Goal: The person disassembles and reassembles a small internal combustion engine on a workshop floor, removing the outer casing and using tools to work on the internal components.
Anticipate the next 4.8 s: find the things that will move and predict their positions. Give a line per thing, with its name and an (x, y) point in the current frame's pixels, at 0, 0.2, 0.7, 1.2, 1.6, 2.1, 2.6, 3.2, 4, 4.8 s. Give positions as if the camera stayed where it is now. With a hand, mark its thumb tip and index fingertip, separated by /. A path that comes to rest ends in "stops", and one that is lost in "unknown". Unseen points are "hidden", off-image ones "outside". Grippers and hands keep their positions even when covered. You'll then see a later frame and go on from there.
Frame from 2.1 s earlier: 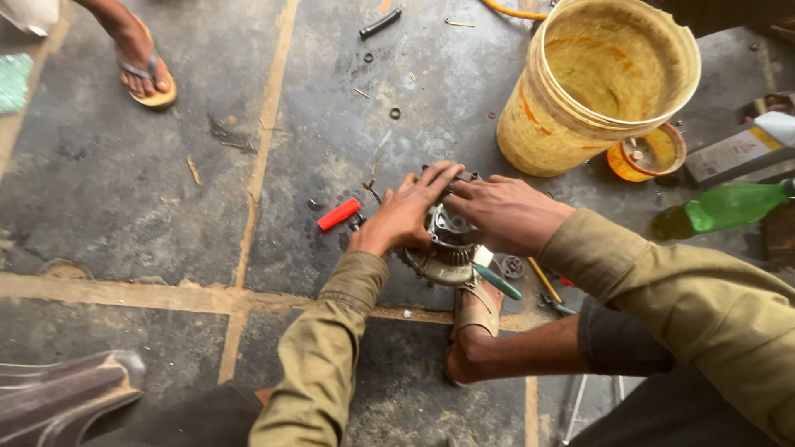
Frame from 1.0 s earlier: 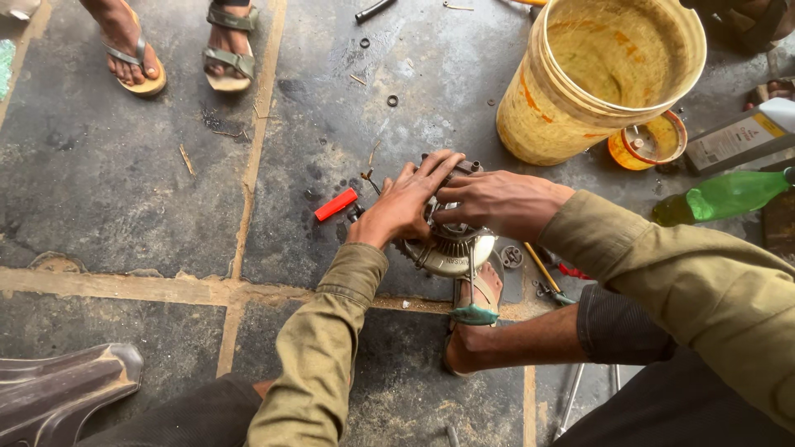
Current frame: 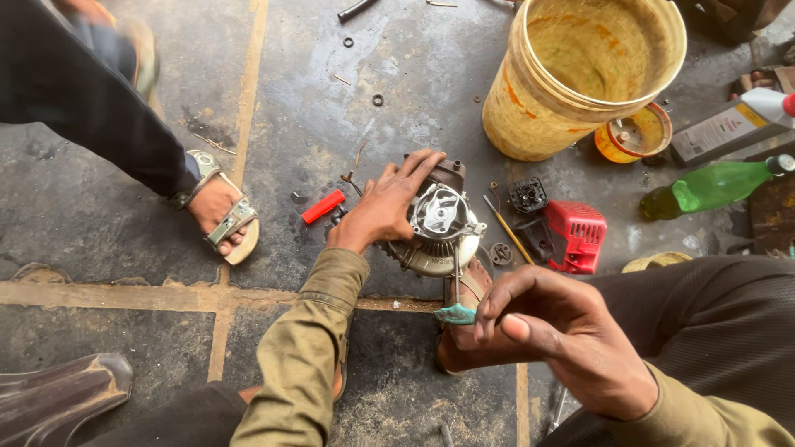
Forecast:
teal-handled screwdriver: (456, 305) (456, 305) (456, 305) (456, 305) (456, 305) (456, 305) (456, 305) (456, 305) (450, 312) (472, 250)
small finned engine block: (435, 223) (436, 225) (421, 227) (421, 234) (426, 235) (430, 232) (428, 233) (426, 238) (439, 231) (442, 231)
right hand: (510, 323)/(492, 316) (489, 277)/(486, 248) (415, 226)/(443, 180) (435, 221)/(438, 181) (439, 231)/(419, 185) (430, 236)/(421, 189) (428, 230)/(451, 201) (433, 242)/(441, 207) (459, 339)/(440, 287) (480, 265)/(485, 250)

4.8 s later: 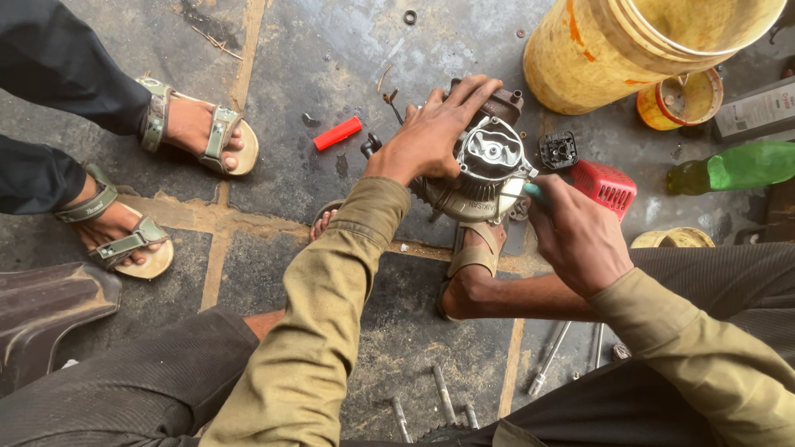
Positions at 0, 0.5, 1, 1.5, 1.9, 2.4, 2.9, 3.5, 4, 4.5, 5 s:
teal-handled screwdriver: (528, 190) (511, 188) (514, 182) (520, 195) (516, 210) (503, 213) stops
right hand: (525, 208)/(534, 193) (519, 206)/(522, 193) (514, 200)/(531, 191) (506, 203)/(528, 188) (496, 224)/(526, 184) (534, 174)/(554, 156) (476, 171)/(477, 120) (473, 173)/(482, 132) (474, 173)/(494, 124) (479, 185)/(505, 147) (498, 184)/(521, 140)

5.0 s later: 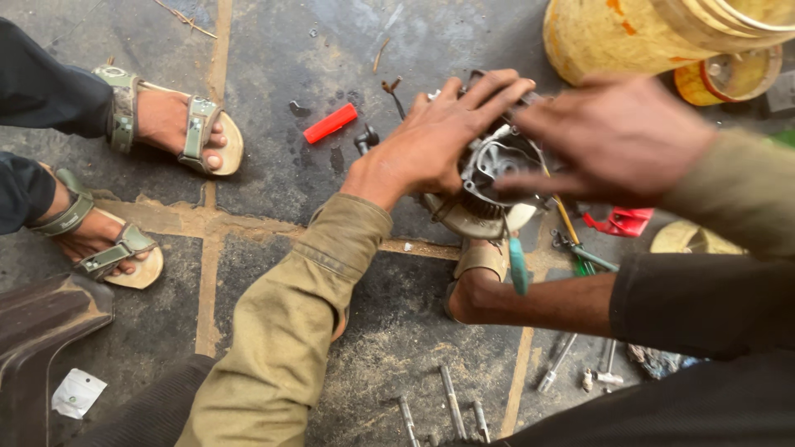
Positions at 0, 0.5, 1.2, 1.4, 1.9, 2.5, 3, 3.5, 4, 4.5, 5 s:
large steel T-handle socket wrench: hidden hidden (665, 347) (665, 347) (674, 351) (663, 358) (735, 386) (702, 377) (720, 324) (684, 314) (623, 298)
small finned engine block: (494, 180) (471, 163) (467, 137) (462, 139) (455, 139) (470, 140) (477, 136) (473, 138) (468, 156) (463, 156) (456, 159)
left hand: (461, 193)/(530, 82) (446, 176)/(506, 70) (431, 163)/(498, 58) (426, 163)/(494, 59) (411, 163)/(482, 60) (434, 168)/(498, 61) (442, 167)/(503, 58) (446, 165)/(504, 56) (447, 170)/(507, 60) (427, 166)/(504, 65) (421, 177)/(493, 66)
right hand: (513, 201)/(541, 144) (653, 243)/(659, 233) (597, 373)/(609, 369) (585, 354)/(607, 349) (612, 372)/(625, 372) (613, 397)/(636, 377) (751, 395)/(762, 390) (728, 404)/(717, 380) (695, 329)/(690, 328) (747, 294)/(757, 278) (665, 327)/(632, 286)

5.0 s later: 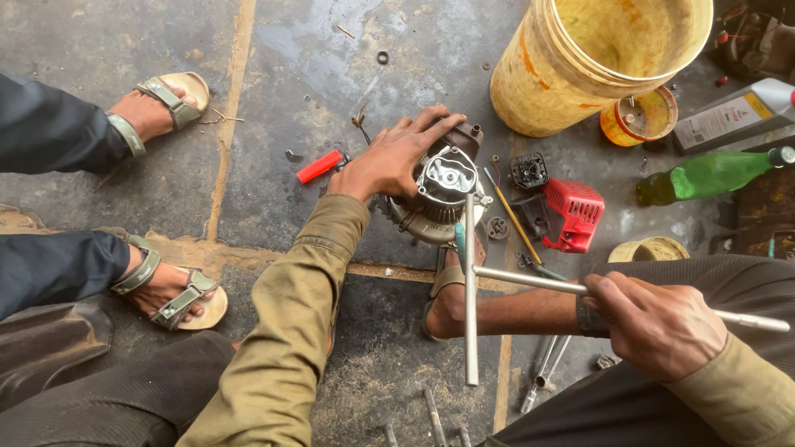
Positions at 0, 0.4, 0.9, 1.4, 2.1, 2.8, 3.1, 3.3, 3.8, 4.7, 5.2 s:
large steel T-handle socket wrench: (584, 289) (585, 277) (574, 283) (572, 290) (589, 331) (580, 244) (636, 201) (613, 227) (579, 253) (532, 265) (525, 238)
left hand: (413, 207)/(464, 119) (422, 205)/(469, 118) (425, 203)/(467, 115) (421, 204)/(466, 114) (419, 199)/(466, 115) (422, 196)/(467, 111) (423, 197)/(469, 115) (417, 199)/(469, 118) (417, 201)/(467, 116) (419, 197)/(469, 116) (417, 191)/(467, 113)
right hand: (621, 310)/(587, 276) (615, 306)/(597, 271) (614, 305)/(587, 287) (614, 318)/(595, 293) (627, 319)/(618, 305) (593, 256)/(604, 254) (642, 233)/(644, 247) (620, 252)/(601, 283) (580, 267)/(560, 288) (535, 274)/(516, 296) (529, 248)/(519, 272)

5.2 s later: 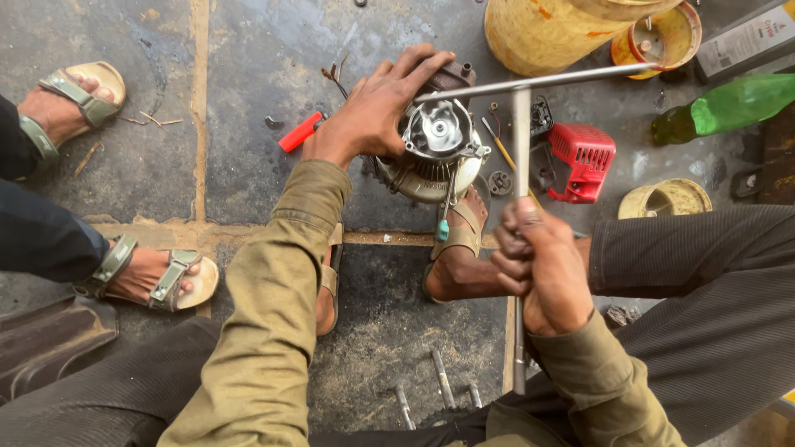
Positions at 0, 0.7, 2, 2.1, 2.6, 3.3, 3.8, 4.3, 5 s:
large steel T-handle socket wrench: (522, 192) (543, 130) (511, 171) stops
small finned engine block: (435, 142) (432, 128) (429, 129) (430, 132) (433, 130) (428, 124) (426, 119) (422, 121) (435, 124)
round silver starter pulley: (440, 127) (440, 127) (433, 105) (431, 108) (431, 102) (433, 98) (433, 94) (427, 98) (443, 99)
left hand: (402, 150)/(451, 55) (387, 144)/(447, 45) (402, 150)/(446, 46) (404, 148)/(442, 51) (410, 154)/(446, 66) (406, 151)/(450, 34) (408, 151)/(447, 34) (405, 156)/(447, 36) (407, 150)/(448, 39)
right hand: (526, 204)/(516, 231) (544, 146)/(542, 147) (447, 123)/(420, 85) (445, 103)/(411, 79) (435, 117)/(407, 82) (427, 120)/(414, 61) (426, 121)/(418, 57) (433, 123)/(413, 70) (458, 101)/(410, 80)

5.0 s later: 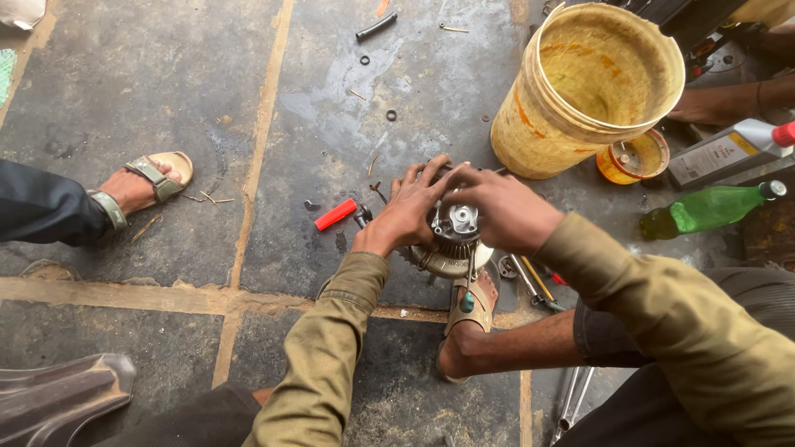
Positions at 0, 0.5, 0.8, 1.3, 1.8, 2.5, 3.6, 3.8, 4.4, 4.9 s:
right hand: (473, 218)/(435, 202) (460, 228)/(443, 183) (463, 238)/(435, 210) (466, 240)/(443, 190) (457, 226)/(451, 181) (467, 242)/(432, 229) (444, 241)/(435, 205) (442, 245)/(416, 202) (456, 233)/(450, 191) (444, 243)/(438, 206)

